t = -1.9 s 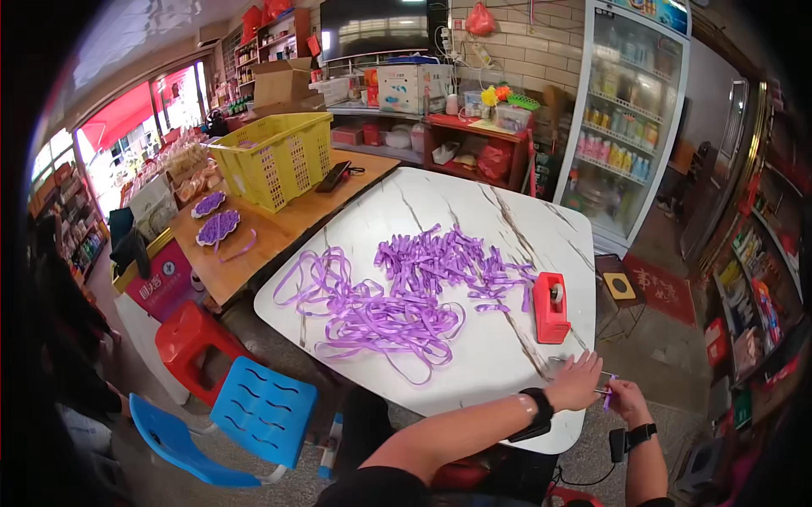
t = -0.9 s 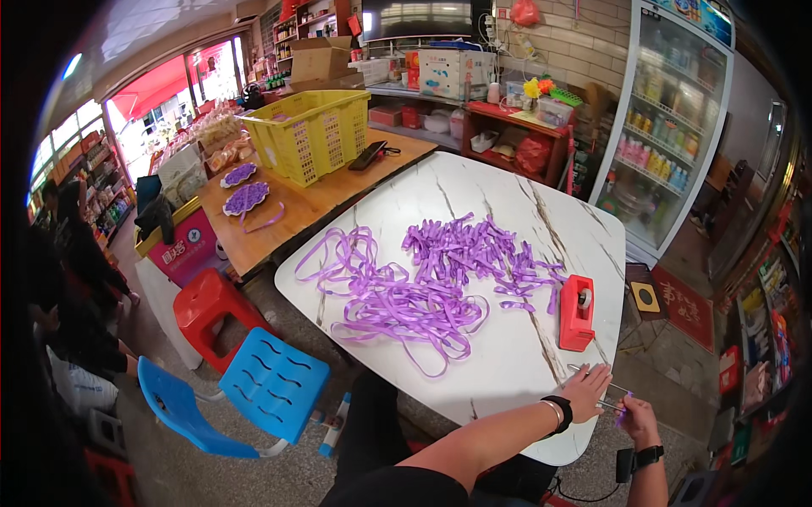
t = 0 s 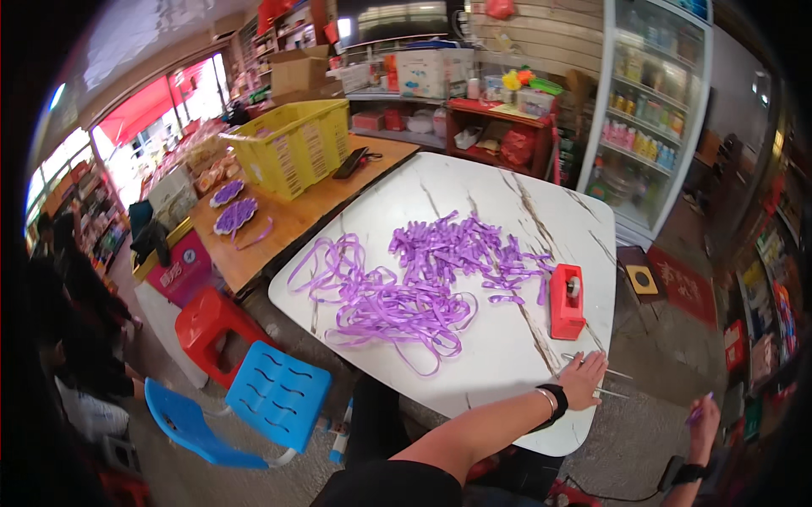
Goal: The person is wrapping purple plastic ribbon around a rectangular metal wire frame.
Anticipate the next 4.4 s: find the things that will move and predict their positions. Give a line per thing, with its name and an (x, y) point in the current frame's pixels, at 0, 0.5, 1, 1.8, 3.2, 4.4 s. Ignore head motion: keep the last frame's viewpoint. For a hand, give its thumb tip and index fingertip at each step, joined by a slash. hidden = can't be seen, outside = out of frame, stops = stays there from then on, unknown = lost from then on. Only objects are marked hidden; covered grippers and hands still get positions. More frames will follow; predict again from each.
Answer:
small folded purple ribbon bundle: (697, 412) (583, 367) (530, 384) (515, 389) (206, 218) hidden
left hand: (597, 398)/(603, 359) (575, 371)/(585, 350) (523, 383)/(526, 370) (511, 395)/(519, 382) (187, 203)/(186, 184) unknown
right hand: (706, 397)/(702, 401) (582, 380)/(580, 368) (527, 397)/(540, 385) (526, 400)/(533, 393) (533, 425)/(534, 419) (539, 432)/(536, 425)

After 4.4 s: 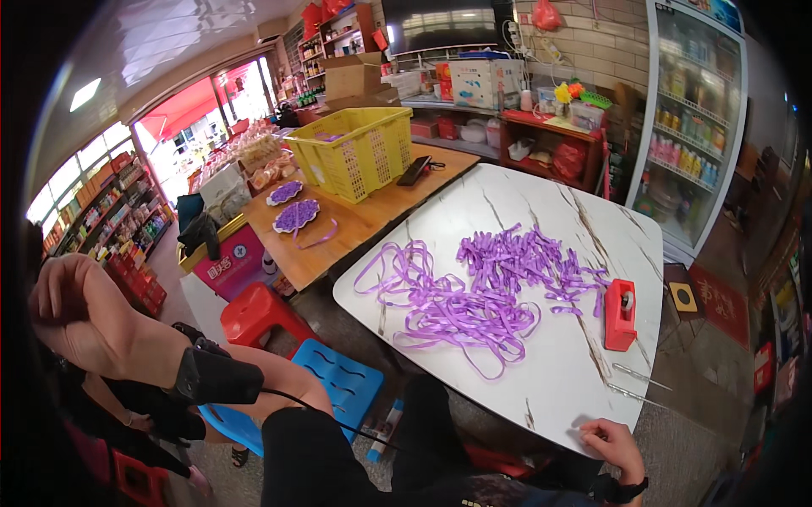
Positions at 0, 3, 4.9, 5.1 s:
long purple ribbon loop: hidden (541, 268) (602, 368) (610, 350)
right hand: (587, 438)/(586, 431) (544, 236)/(542, 245) (613, 336)/(611, 317) (621, 341)/(617, 330)

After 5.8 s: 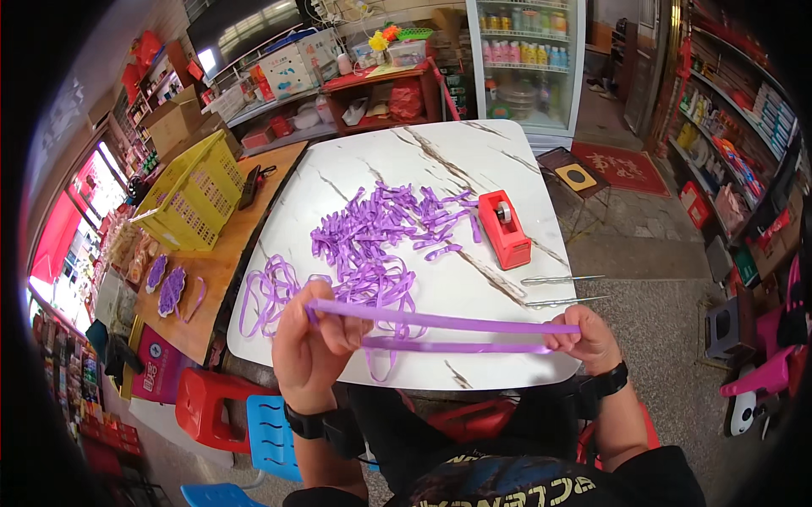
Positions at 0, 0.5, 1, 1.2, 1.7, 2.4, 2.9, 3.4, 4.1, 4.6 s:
long purple ribbon loop: (444, 330) (528, 390) (443, 357) (429, 362) (425, 341) (430, 330) (448, 336) (464, 353) (467, 348) (475, 346)
left hand: (278, 301)/(316, 310) (391, 410)/(402, 416) (301, 349)/(320, 345) (310, 341)/(312, 317) (336, 311)/(338, 284) (418, 328)/(415, 309) (450, 343)/(440, 328) (455, 351)/(443, 334) (450, 342)/(450, 330) (458, 335)/(459, 324)
right hand: (588, 321)/(580, 341) (655, 341)/(643, 344) (559, 356)/(559, 365) (540, 370)/(534, 376) (535, 364)/(527, 372) (506, 338)/(494, 322) (469, 341)/(459, 336) (469, 339)/(466, 336) (473, 343)/(474, 340) (478, 337)/(480, 337)

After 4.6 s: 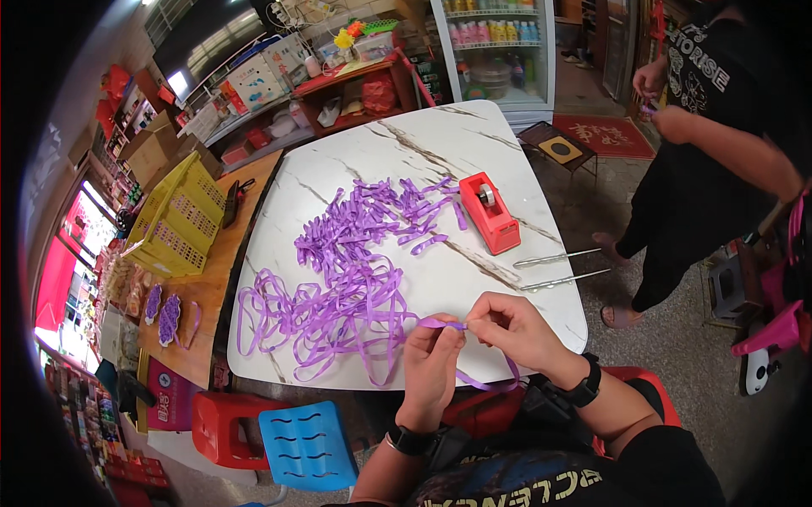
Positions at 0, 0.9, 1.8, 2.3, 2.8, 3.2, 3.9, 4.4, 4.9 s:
long purple ribbon loop: (469, 340) (655, 288) (592, 277) (591, 317) (591, 315) (592, 316) (594, 329) (597, 332) (596, 322)
left hand: (451, 330)/(450, 319) (627, 298)/(629, 295) (606, 299)/(603, 292) (604, 373)/(604, 376) (609, 383)/(613, 382) (605, 383)/(610, 373) (600, 406)/(613, 386) (605, 405)/(615, 388) (598, 399)/(605, 378)
right hand: (472, 330)/(474, 330) (680, 263)/(677, 269) (589, 266)/(586, 272) (588, 262)/(579, 271) (589, 279)/(578, 283) (588, 280)/(581, 286) (589, 284)/(583, 292) (593, 305)/(585, 313) (610, 359)/(604, 367)

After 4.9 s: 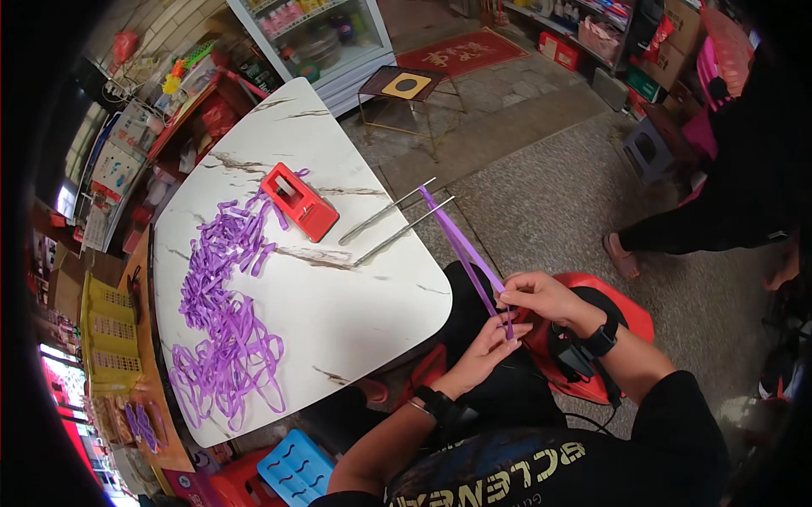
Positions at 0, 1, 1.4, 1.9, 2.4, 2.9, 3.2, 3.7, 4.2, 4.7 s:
long purple ribbon loop: (471, 260) (489, 264) (486, 262) (490, 258) (479, 264) (464, 265) (467, 263) (466, 265) (434, 204) (444, 217)
left hand: (514, 342)/(516, 314) (522, 339)/(519, 319) (525, 335)/(524, 322) (539, 360)/(537, 329) (526, 354)/(525, 321) (495, 321)/(504, 315) (502, 318)/(511, 315) (509, 337)/(504, 313) (417, 184)/(409, 172) (435, 197)/(430, 188)
right hand: (503, 297)/(503, 307) (550, 329)/(539, 332) (547, 335)/(538, 335) (487, 245)/(478, 258) (442, 216)/(442, 221) (432, 206)/(431, 209) (433, 202)/(432, 204) (432, 204)/(428, 209) (440, 210)/(434, 221) (452, 223)/(445, 238)

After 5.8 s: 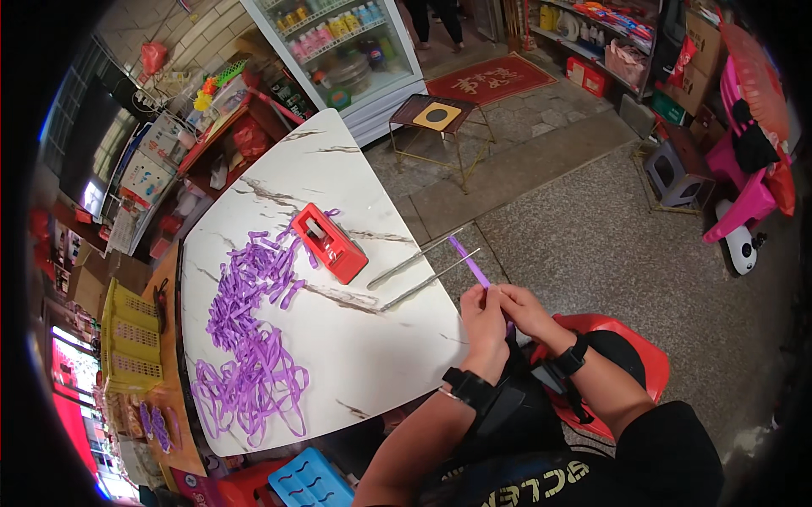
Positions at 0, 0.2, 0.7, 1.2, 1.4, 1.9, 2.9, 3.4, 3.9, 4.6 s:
long purple ribbon loop: (477, 271) (479, 271) (482, 276) (488, 281) (486, 274) (486, 274) (485, 277) (487, 277) (490, 278) (496, 258)
left hand: (494, 288)/(489, 286) (490, 288)/(487, 289) (489, 292)/(491, 296) (495, 292)/(497, 294) (500, 290)/(501, 289) (500, 292)/(503, 295) (501, 297)/(505, 299) (501, 298)/(507, 300) (504, 299)/(511, 302) (456, 254)/(455, 239)
right hand: (494, 295)/(489, 306) (500, 295)/(495, 308) (506, 303)/(501, 315) (512, 306)/(506, 314) (513, 307)/(508, 313) (514, 310)/(511, 317) (506, 266)/(503, 276) (479, 266)/(474, 279) (481, 268)/(480, 282) (461, 233)/(466, 253)

